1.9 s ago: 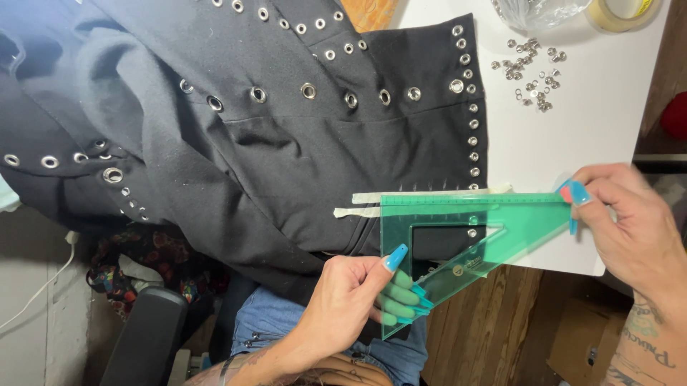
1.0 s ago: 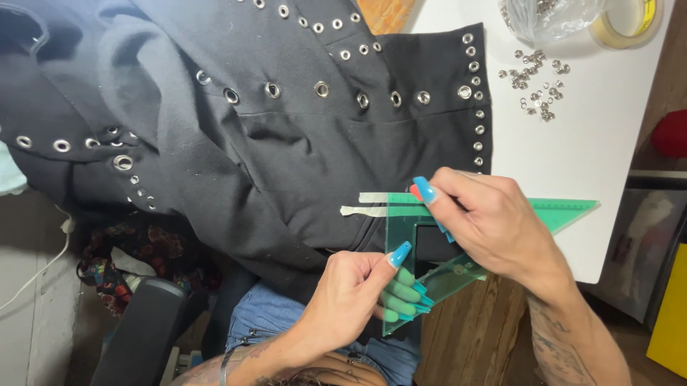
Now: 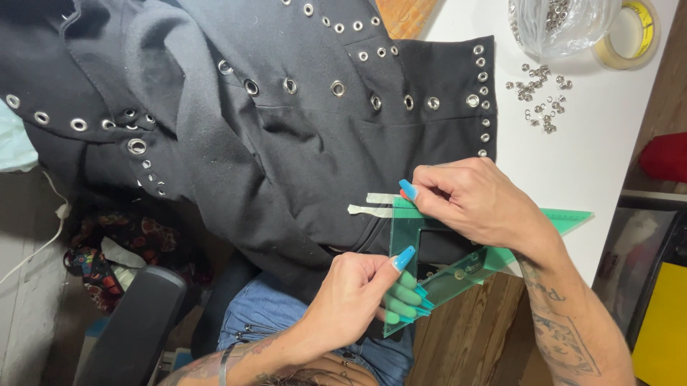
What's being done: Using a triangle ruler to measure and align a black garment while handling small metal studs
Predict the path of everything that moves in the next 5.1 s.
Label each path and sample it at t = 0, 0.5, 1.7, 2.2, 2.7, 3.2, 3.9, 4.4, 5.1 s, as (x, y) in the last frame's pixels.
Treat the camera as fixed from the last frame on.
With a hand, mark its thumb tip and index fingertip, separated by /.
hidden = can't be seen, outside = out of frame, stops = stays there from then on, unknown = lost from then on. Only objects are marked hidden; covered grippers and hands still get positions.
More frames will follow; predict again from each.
green transparent triangle ruler: (457, 250) (454, 250) (417, 320) (349, 271) (349, 248) (345, 246) (347, 246) (341, 245) (337, 240)
small red tailor's chalk: (404, 194) (398, 192) (617, 298) (395, 356) (371, 368) (374, 383) (447, 319) (406, 227) (393, 226)
left hand: (406, 253)/(419, 293) (405, 253)/(417, 291) (348, 312)/(304, 321) (342, 210)/(284, 210) (342, 176)/(340, 145) (379, 271)/(387, 209) (380, 267)/(390, 206) (370, 269)/(383, 207) (365, 265)/(379, 205)
right hand: (413, 186)/(448, 201) (404, 187)/(442, 199) (634, 301)/(598, 303) (412, 361)/(389, 375) (382, 368)/outside (382, 380)/outside (457, 326)/(437, 341) (412, 224)/(437, 261) (407, 229)/(428, 256)

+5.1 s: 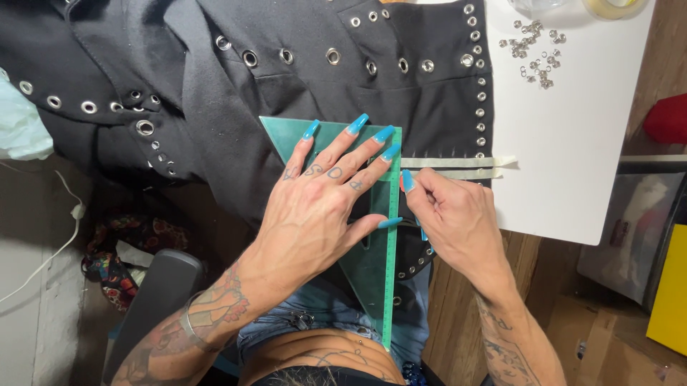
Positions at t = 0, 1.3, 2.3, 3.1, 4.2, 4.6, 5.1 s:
green transparent triangle ruler: (350, 198) (344, 191) (330, 191) (337, 192) (587, 178) (685, 196) outside
small red tailor's chalk: (403, 183) (444, 172) (403, 185) (496, 158) (562, 300) (605, 309) (669, 338)
black jacket with metal eyelets: (277, 109) (277, 109) (277, 109) (277, 109) (273, 104) (268, 79) (289, 76)
left hand: (378, 221)/(388, 160) (377, 215)/(385, 147) (361, 214)/(364, 146) (367, 214)/(373, 147) (449, 118)/(475, 67) (441, 60)/(472, 19) (483, 239)/(513, 195)
right hand: (416, 185)/(439, 208) (457, 175)/(468, 208) (409, 178)/(446, 205) (506, 151)/(494, 195) (570, 305)/(546, 300) (620, 314)/(586, 313) (683, 340)/(644, 358)

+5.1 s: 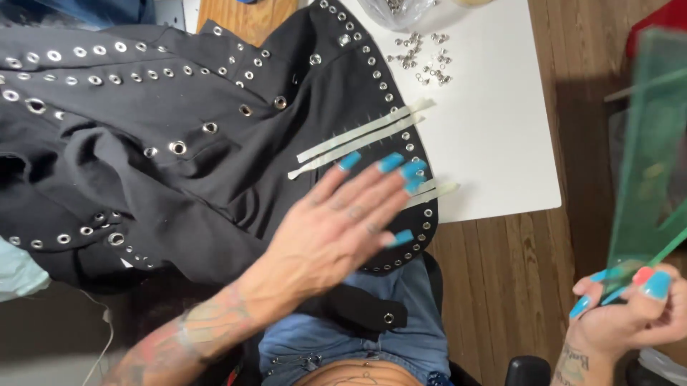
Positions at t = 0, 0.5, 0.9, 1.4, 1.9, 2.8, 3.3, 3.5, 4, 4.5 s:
green transparent triangle ruler: (655, 150) (634, 163) (412, 287) (407, 224) (410, 219) (428, 213) stops
small red tailor's chalk: (643, 277) (646, 280) (532, 267) (505, 140) (498, 162) (498, 176) (487, 180) stops
black jacket with metal eyelets: (220, 150) (223, 156) (234, 160) stops
left hand: (394, 241)/(410, 193) (411, 257)/(412, 188) (360, 283)/(372, 300) (362, 245)/(377, 257) (363, 238)/(373, 254) (385, 231)/(394, 249) (381, 232)/(392, 246) stops
right hand: (655, 275)/(629, 304) (656, 274)/(635, 306) (538, 266)/(541, 275) (510, 141)/(510, 154) (504, 160)/(501, 175) (505, 172)/(497, 191) (494, 178)/(489, 192) stops

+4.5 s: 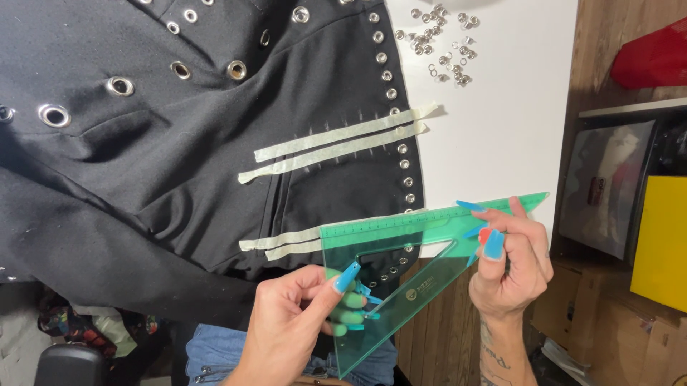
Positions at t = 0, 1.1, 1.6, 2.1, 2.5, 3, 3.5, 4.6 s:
green transparent triangle ruler: (403, 266) (394, 273) (387, 278) (384, 280) stops
small red tailor's chalk: (485, 236) (455, 230) (424, 217) (384, 223) (382, 222) (392, 223) (380, 228) (367, 227)
left hand: (345, 276)/(355, 297) (335, 281)/(341, 308) (330, 284)/(335, 316) (330, 285)/(331, 316) (331, 284)/(326, 317) (327, 287)/(317, 322) (329, 286)/(335, 317) (329, 289)/(326, 321)
right hand: (499, 243)/(482, 247) (458, 246)/(456, 238) (433, 226)/(453, 244) (396, 215)/(434, 225) (402, 217)/(430, 224) (395, 218)/(439, 236) (394, 220)/(429, 237) (374, 220)/(413, 231)

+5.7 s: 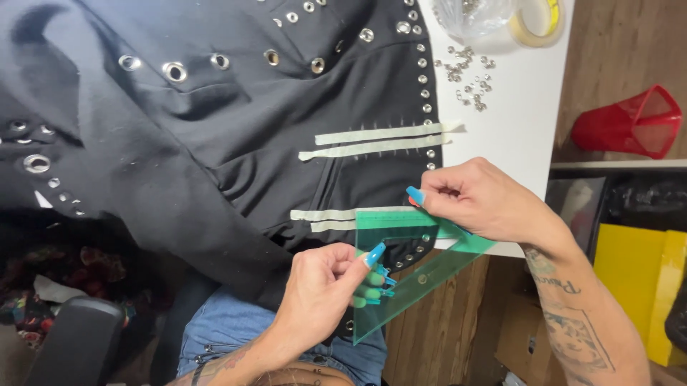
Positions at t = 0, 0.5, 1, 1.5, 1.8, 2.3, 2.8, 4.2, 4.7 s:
green transparent triangle ruler: (418, 255) (416, 255) (414, 256) (414, 255) (414, 256) (414, 256) (414, 259) (411, 263) (400, 272)
small red tailor's chalk: (413, 200) (397, 206) (390, 202) (387, 204) (382, 207) (376, 209) (375, 212) (356, 212) (481, 192)
left hand: (369, 254)/(370, 281) (368, 255)/(366, 282) (368, 256)/(368, 282) (366, 257)/(354, 287) (367, 255)/(359, 286) (369, 255)/(358, 286) (368, 259)/(359, 288) (365, 261)/(347, 293) (358, 272)/(355, 298)
right hand: (418, 194)/(454, 212) (405, 202)/(439, 212) (400, 197)/(429, 209) (400, 199)/(431, 210) (392, 202)/(424, 213) (390, 203)/(418, 207) (391, 206)/(416, 210) (371, 208)/(399, 214) (492, 191)/(481, 219)

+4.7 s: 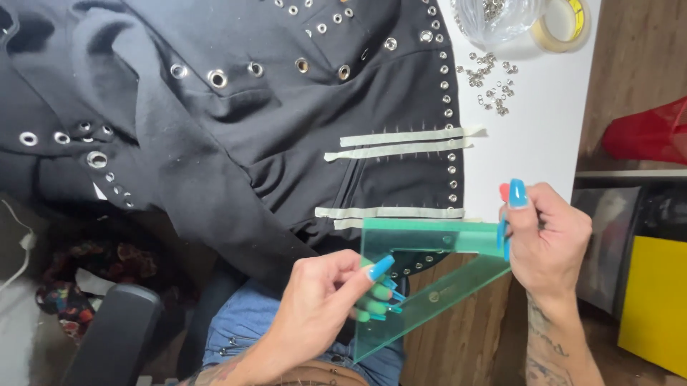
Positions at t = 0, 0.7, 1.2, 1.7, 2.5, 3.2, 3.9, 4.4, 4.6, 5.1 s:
green transparent triangle ruler: (423, 268) (422, 253) (421, 249) (423, 247) (421, 248) (414, 254) (411, 257) (408, 257) stops
small red tailor's chalk: (505, 192) (486, 207) (478, 204) (480, 202) (473, 199) (391, 199) (369, 207) (362, 207) (354, 209) (353, 197)
left hand: (381, 266)/(378, 292) (371, 251)/(369, 277) (370, 248)/(371, 270) (374, 246)/(374, 273) (371, 248)/(369, 273) (366, 250)/(366, 277) (362, 254)/(355, 283) (363, 255)/(346, 286) (361, 256)/(343, 288) (361, 256)/(337, 289)
right hand: (516, 191)/(505, 219) (498, 206)/(489, 227) (490, 204)/(485, 229) (491, 201)/(486, 227) (482, 198)/(489, 229) (394, 194)/(437, 206) (385, 200)/(411, 208) (373, 202)/(408, 212) (362, 204)/(399, 216) (367, 193)/(398, 208)

